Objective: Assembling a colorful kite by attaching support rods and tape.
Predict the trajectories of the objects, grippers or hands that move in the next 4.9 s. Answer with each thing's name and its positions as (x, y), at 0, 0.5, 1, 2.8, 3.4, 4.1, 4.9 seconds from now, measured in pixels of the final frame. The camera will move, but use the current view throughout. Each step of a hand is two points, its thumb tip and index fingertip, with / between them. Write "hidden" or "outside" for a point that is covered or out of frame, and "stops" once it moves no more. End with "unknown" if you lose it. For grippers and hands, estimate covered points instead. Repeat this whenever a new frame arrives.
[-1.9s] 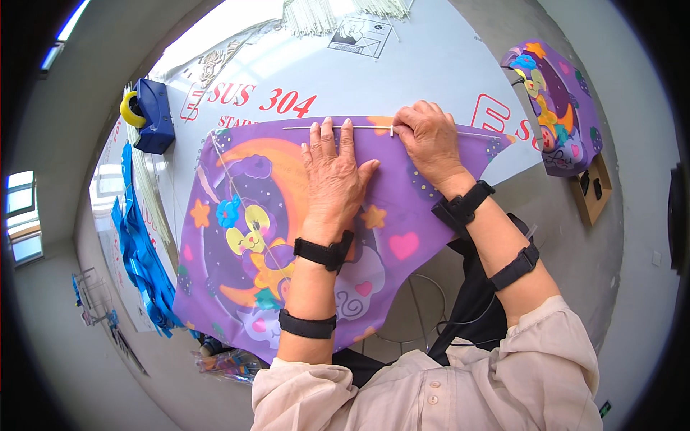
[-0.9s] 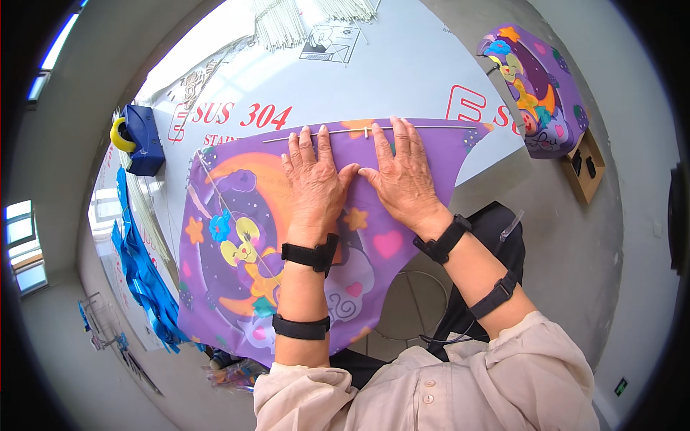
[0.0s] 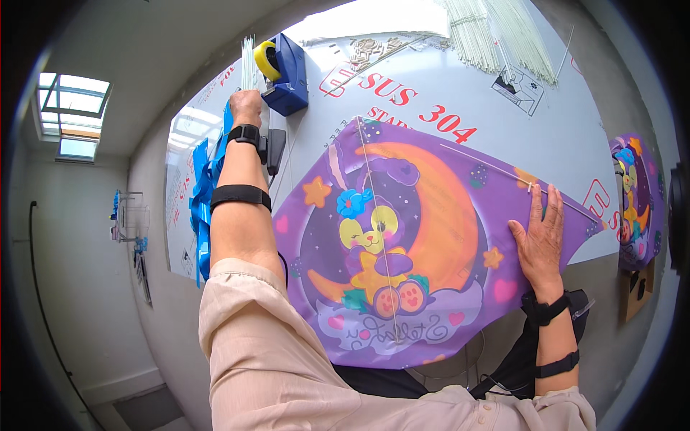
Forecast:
short piece of clear tape: hidden hidden (268, 92) (298, 103) (531, 174) (530, 160) (520, 176)
left hand: (257, 89)/(259, 92) (261, 83)/(258, 83) (266, 95)/(264, 94) (303, 105)/(291, 97) (523, 182)/(537, 167) (522, 168)/(536, 148) (518, 184)/(516, 161)

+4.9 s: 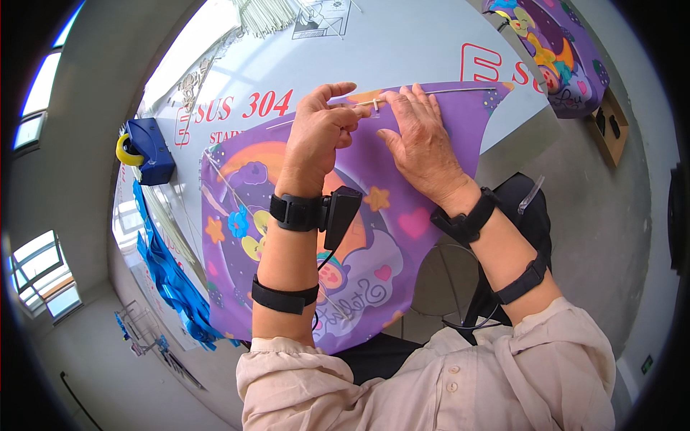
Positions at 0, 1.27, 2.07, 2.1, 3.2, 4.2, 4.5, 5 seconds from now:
left hand: (359, 110)/(353, 87) (351, 96)/(362, 67) (369, 103)/(364, 71) (368, 102)/(361, 68) (347, 101)/(348, 70) (478, 89)/(474, 84) stops
right hand: (386, 129)/(387, 93) (390, 135)/(396, 99) (394, 136)/(396, 101) (395, 136)/(396, 101) (388, 150)/(415, 97) (396, 144)/(403, 104) stops

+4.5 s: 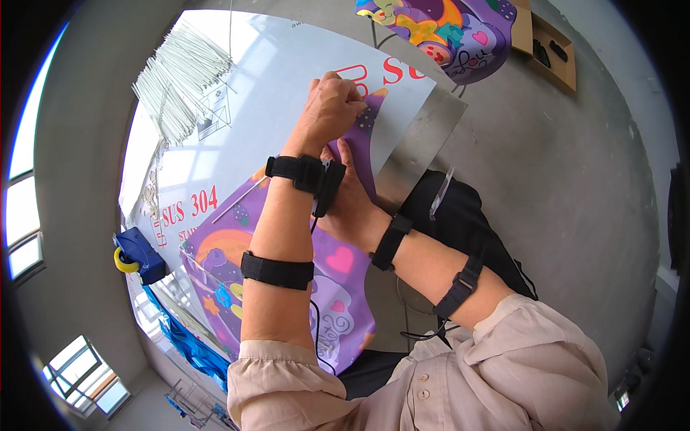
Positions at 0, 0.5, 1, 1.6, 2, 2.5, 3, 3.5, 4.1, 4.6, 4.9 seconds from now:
thin plain white rod: hidden hidden hidden hidden hidden (198, 295) (198, 295) (198, 295) (199, 299) (197, 308) (196, 313)
left hand: (360, 106)/(354, 101) (359, 110)/(355, 103) (360, 108)/(346, 96) (361, 87)/(344, 84) (163, 240)/(163, 242) (146, 267)/(147, 267) (140, 270)/(139, 271) (142, 280)/(142, 278) (151, 316)/(151, 319) stops
right hand: (305, 198)/(296, 162) (307, 195)/(292, 163) (307, 196)/(288, 165) (310, 203)/(293, 170) (325, 187)/(312, 137) (331, 185)/(315, 134) (319, 192)/(301, 143) (320, 181)/(300, 152) (202, 323)/(203, 320) (205, 334)/(206, 338) (202, 332)/(203, 334)

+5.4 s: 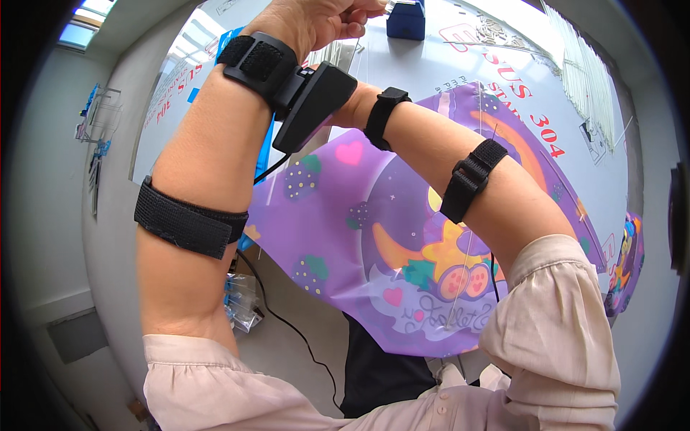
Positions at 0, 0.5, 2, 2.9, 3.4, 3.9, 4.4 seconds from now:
thin plain white rod: (354, 97) (398, 136) (401, 136) (401, 151) stops
long strip of clear tape: (388, 6) (398, 11) (395, 75) (406, 98) (403, 109) (399, 117) (398, 124)
left hand: (378, 1)/outside (387, 24)/(384, 26) (383, 142)/(378, 140) (396, 172)/(395, 169) (393, 228)/(390, 223) (390, 252)/(386, 243) (387, 254)/(383, 246)
right hand: (293, 104)/(291, 106) (393, 147)/(399, 143) (428, 135)/(418, 121) (427, 43)/(396, 25) (424, 51)/(399, 21) (420, 44)/(402, 21) (410, 16)/(402, 20)

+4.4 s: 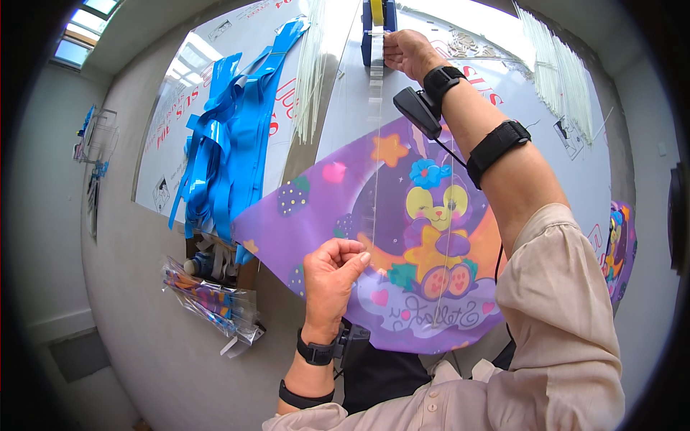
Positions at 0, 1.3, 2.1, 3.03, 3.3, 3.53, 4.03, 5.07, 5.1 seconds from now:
long strip of clear tape: (373, 138) (373, 142) (513, 210) (570, 210) (564, 207) (559, 204) (556, 205) (551, 203) (550, 203)
left hand: (368, 254)/(365, 247) (370, 267)/(366, 256) (382, 284)/(379, 283) (516, 127)/(511, 132) (513, 119)/(507, 124) (506, 122)/(501, 124) (501, 125)/(495, 128) (495, 133)/(492, 134) (495, 133)/(493, 135)
right hand: (382, 35)/(376, 39) (381, 31)/(377, 34) (608, 123)/(605, 129) (593, 256)/(592, 259) (590, 252)/(588, 256) stops

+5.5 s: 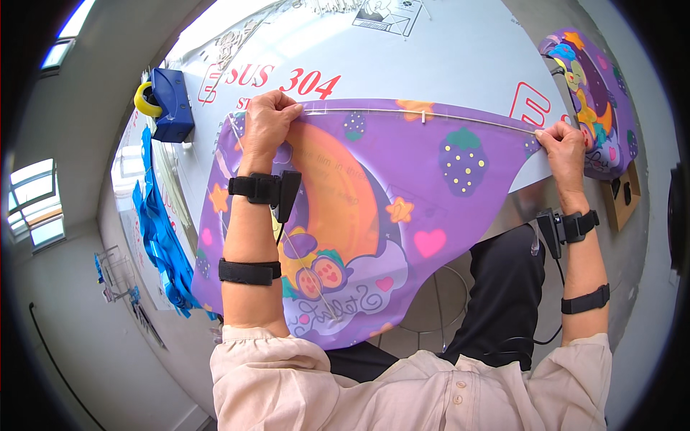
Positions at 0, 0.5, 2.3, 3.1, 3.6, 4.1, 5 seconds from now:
left hand: (300, 106)/(295, 108) (303, 107)/(295, 109) (307, 106)/(296, 110) (315, 107)/(302, 107) (311, 108)/(290, 107) (337, 139)/(322, 104) (353, 143)/(340, 103)

